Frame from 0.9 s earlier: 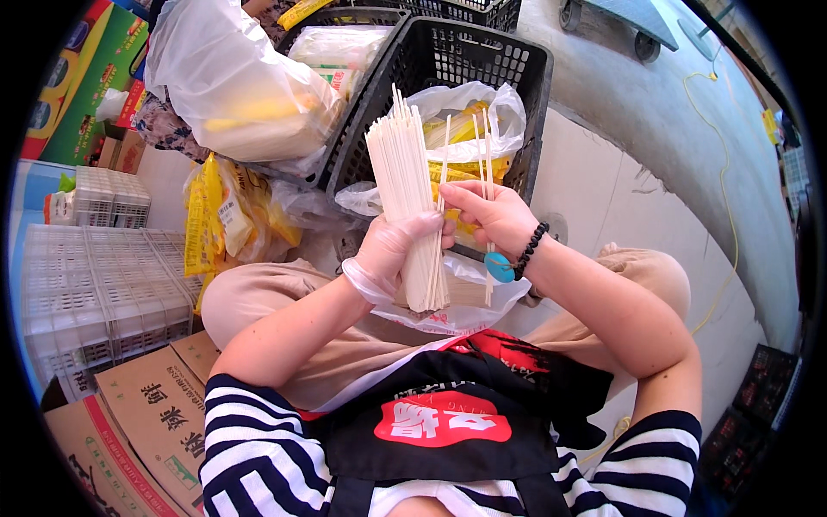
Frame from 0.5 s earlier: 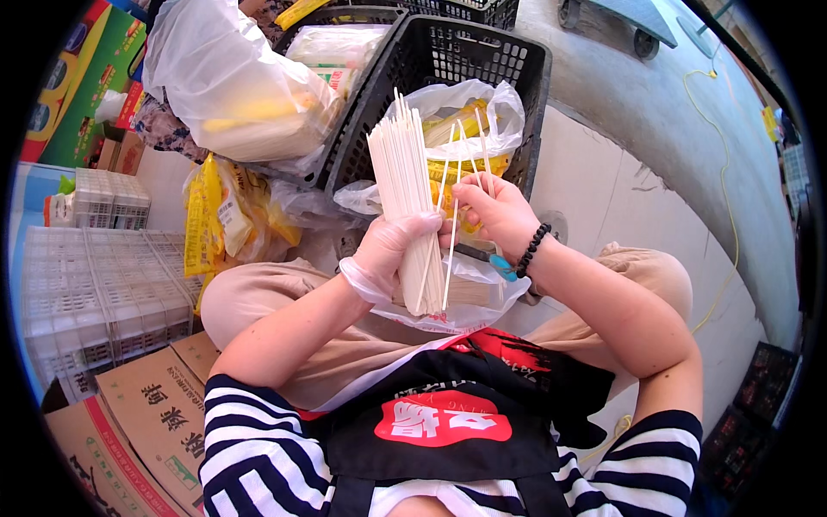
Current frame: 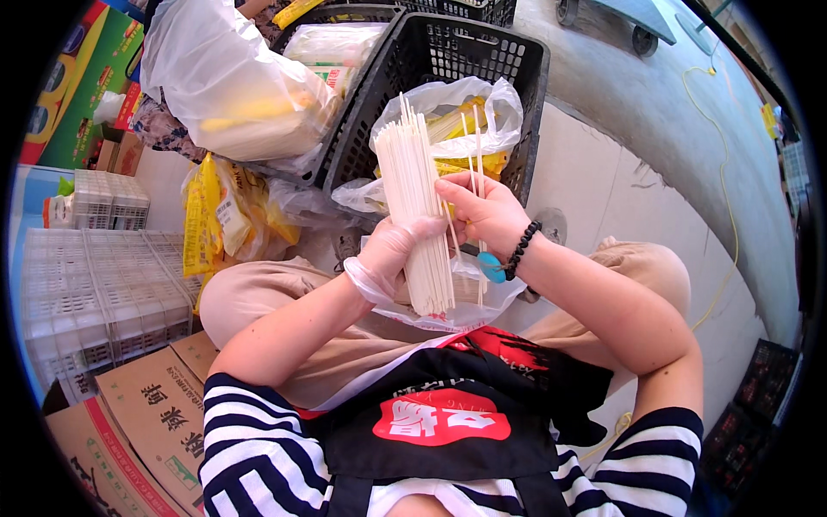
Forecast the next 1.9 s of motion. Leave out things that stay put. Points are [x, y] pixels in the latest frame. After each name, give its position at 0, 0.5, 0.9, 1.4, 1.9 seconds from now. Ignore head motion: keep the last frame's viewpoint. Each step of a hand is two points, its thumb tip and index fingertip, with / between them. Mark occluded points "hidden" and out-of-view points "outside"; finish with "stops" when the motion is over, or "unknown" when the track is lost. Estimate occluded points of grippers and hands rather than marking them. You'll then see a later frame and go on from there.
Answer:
right hand: [441, 184]/[441, 191] [431, 183]/[436, 181] [430, 180]/[438, 177] [445, 171]/[435, 176] [461, 157]/[438, 156]

